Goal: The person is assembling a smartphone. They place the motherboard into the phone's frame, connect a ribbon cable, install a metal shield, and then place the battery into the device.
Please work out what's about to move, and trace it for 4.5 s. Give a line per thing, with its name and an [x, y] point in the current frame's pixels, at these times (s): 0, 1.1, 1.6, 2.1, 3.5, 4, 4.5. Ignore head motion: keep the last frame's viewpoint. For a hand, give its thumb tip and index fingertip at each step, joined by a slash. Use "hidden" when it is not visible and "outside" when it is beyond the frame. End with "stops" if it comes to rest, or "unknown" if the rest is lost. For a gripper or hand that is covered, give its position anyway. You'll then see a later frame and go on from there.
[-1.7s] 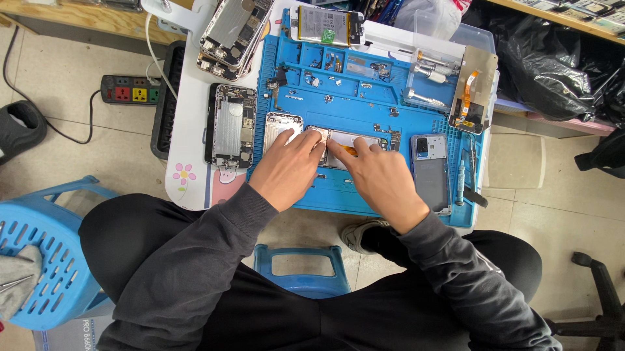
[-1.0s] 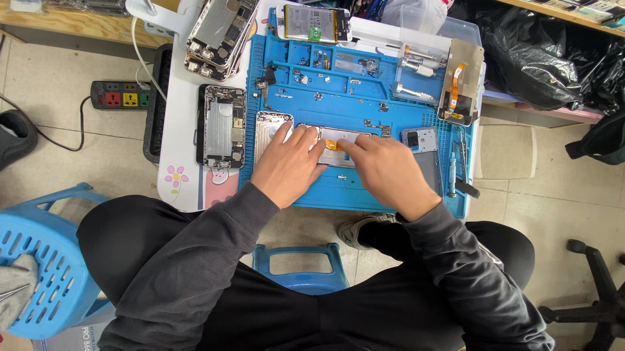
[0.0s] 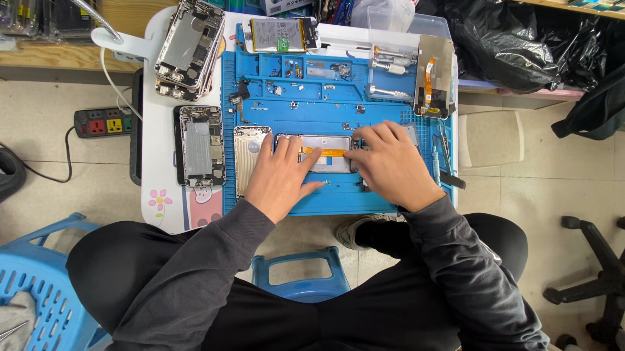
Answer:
phone frame with motherboard and orange ribbon cable: [316, 153] [316, 153] [316, 153] [316, 153] [335, 155] [318, 140] [279, 146]
phone display panel with orange flex cable: [434, 77] [434, 77] [435, 74] [442, 72] [394, 111] [431, 107] [337, 154]
left hand: [323, 184]/[316, 152] [322, 184]/[317, 151] [309, 168]/[306, 142] [308, 168]/[305, 136] [339, 169]/[329, 111] [280, 114]/[279, 104] [238, 105]/[258, 89]
right hand: [358, 162]/[352, 157] [447, 82]/[466, 78] [421, 93]/[458, 88] [433, 89]/[439, 95] [390, 135]/[385, 119] [415, 132]/[408, 115] [339, 181]/[328, 166]

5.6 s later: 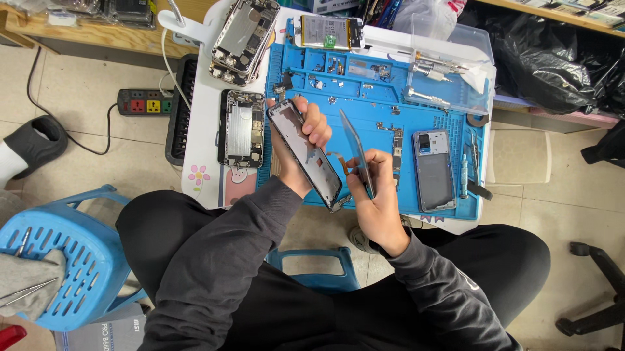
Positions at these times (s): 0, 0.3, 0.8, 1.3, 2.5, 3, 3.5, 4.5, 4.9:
phone frame with motherboard and orange ribbon cable: [306, 154] [305, 153] [329, 152] [344, 162] [353, 160] [353, 166] [357, 167] [352, 162] [348, 166]
phone display panel with orange flex cable: [357, 154] [349, 162] [357, 160] [360, 155] [400, 142] [386, 146] [392, 146] [366, 158] [355, 164]
left hand: [266, 104]/[303, 108] [265, 103]/[299, 112] [290, 100]/[315, 122] [321, 114]/[343, 109] [325, 112]/[361, 117] [330, 117]/[365, 122] [331, 123]/[359, 126] [327, 124]/[342, 121] [325, 126]/[330, 109]
right hand: [353, 174]/[356, 162] [354, 178]/[356, 164] [355, 180]/[358, 163] [387, 161]/[358, 151] [430, 152]/[382, 136] [409, 158]/[377, 139] [409, 165]/[386, 141] [382, 166]/[353, 162] [369, 176]/[347, 164]

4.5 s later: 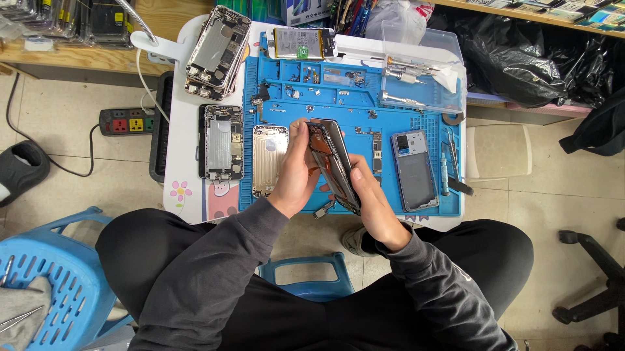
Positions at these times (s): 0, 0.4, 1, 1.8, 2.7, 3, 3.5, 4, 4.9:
phone frame with motherboard and orange ribbon cable: [330, 167] [326, 170] [328, 165] [324, 148] [341, 144] [360, 167] [368, 174] stops
left hand: [303, 130]/[317, 126] [299, 133]/[305, 116] [309, 127]/[312, 120] [301, 106]/[312, 112] [327, 142]/[326, 122] [348, 165]/[346, 144] [363, 179]/[358, 154] [361, 183]/[355, 159] [362, 174]/[357, 158]
right hand: [357, 168]/[331, 166] [346, 179]/[325, 169] [357, 175]/[332, 178] [339, 174]/[346, 207] [346, 165]/[352, 193] [359, 159]/[365, 141] [360, 155]/[370, 144] [363, 157]/[368, 149] [364, 159]/[368, 150]

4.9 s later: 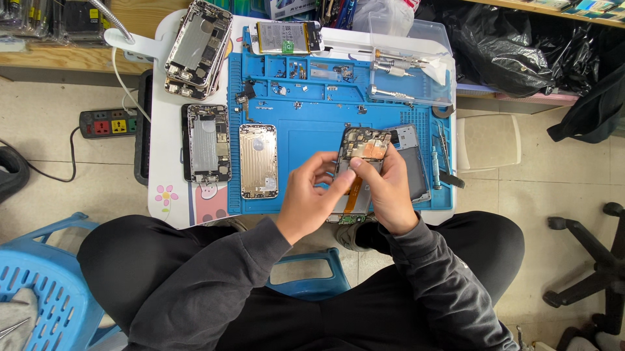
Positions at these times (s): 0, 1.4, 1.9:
phone frame with motherboard and orange ribbon cable: [358, 175] [343, 191] [343, 193]
left hand: [352, 173]/[347, 156] [337, 165]/[345, 156] [341, 172]/[347, 163]
right hand: [354, 157]/[358, 147] [371, 164]/[341, 168] [369, 171]/[345, 182]

